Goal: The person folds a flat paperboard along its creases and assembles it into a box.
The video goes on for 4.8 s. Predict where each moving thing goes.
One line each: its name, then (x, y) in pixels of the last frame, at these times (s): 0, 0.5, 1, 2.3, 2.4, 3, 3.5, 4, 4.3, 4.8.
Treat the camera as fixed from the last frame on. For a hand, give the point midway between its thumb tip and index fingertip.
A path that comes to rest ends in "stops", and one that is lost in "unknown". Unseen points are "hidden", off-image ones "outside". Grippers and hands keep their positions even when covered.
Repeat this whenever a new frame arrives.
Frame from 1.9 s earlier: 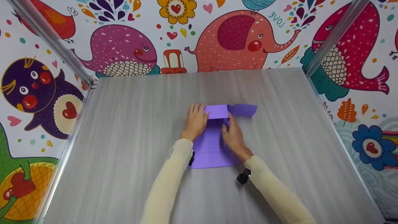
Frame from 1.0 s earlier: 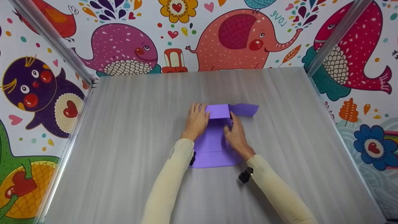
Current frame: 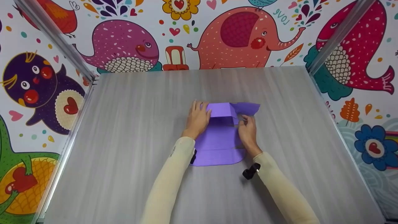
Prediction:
right hand: (242, 122) (239, 120) (234, 121) (240, 121) (239, 120) (238, 120) (235, 120) (232, 120) stops

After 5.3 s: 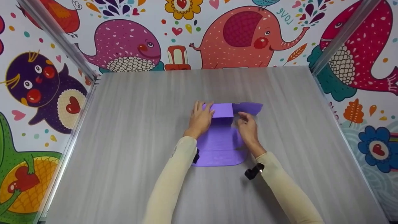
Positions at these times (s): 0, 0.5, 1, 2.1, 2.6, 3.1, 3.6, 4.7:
right hand: (239, 119) (260, 110) (260, 106) (255, 119) (253, 123) (248, 128) (242, 130) (229, 133)

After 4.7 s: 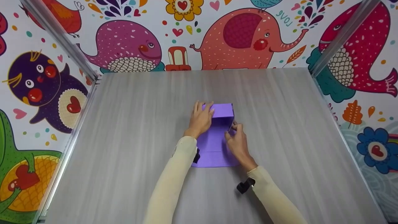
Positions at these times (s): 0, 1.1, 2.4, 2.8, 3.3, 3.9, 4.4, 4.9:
purple paperboard box: (218, 133) (218, 133) (218, 133) (218, 133) (218, 134) (218, 134) (218, 133) (230, 121)
right hand: (228, 133) (229, 122) (232, 120) (232, 119) (231, 118) (231, 121) (231, 128) (210, 141)

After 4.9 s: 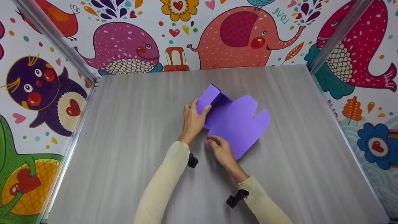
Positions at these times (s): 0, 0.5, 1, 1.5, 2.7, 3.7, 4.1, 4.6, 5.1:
purple paperboard box: (229, 121) (228, 116) (227, 105) (224, 106) (216, 115) stops
left hand: (203, 105) (199, 114) (201, 119) (192, 117) (198, 131) (195, 130) (182, 111) (186, 107) (186, 109)
right hand: (208, 141) (213, 136) (226, 128) (232, 126) (232, 125) (238, 122) (249, 111) (244, 103) (243, 106)

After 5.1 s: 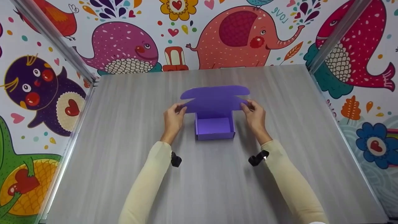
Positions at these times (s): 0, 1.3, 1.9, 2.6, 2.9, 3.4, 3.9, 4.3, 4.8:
purple paperboard box: (215, 113) (216, 115) (217, 117) (216, 123) (216, 126) (217, 128) stops
left hand: (185, 109) (198, 112) (198, 115) (195, 120) (195, 125) (196, 127) (195, 121) (200, 124) (201, 127)
right hand: (242, 105) (233, 112) (234, 115) (238, 118) (237, 119) (237, 120) (238, 116) (233, 120) (232, 125)

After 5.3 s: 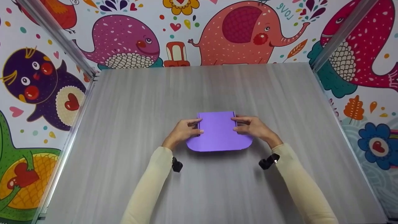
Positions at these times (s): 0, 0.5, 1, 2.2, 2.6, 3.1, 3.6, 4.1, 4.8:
purple paperboard box: (218, 131) (219, 132) (218, 132) (217, 132) (217, 129) (219, 124) (217, 115) stops
left hand: (203, 128) (203, 128) (203, 129) (191, 128) (189, 125) (190, 124) (198, 119) (199, 121) (198, 123)
right hand: (233, 127) (232, 127) (232, 127) (238, 131) (238, 127) (239, 123) (233, 121) (234, 121) (238, 119)

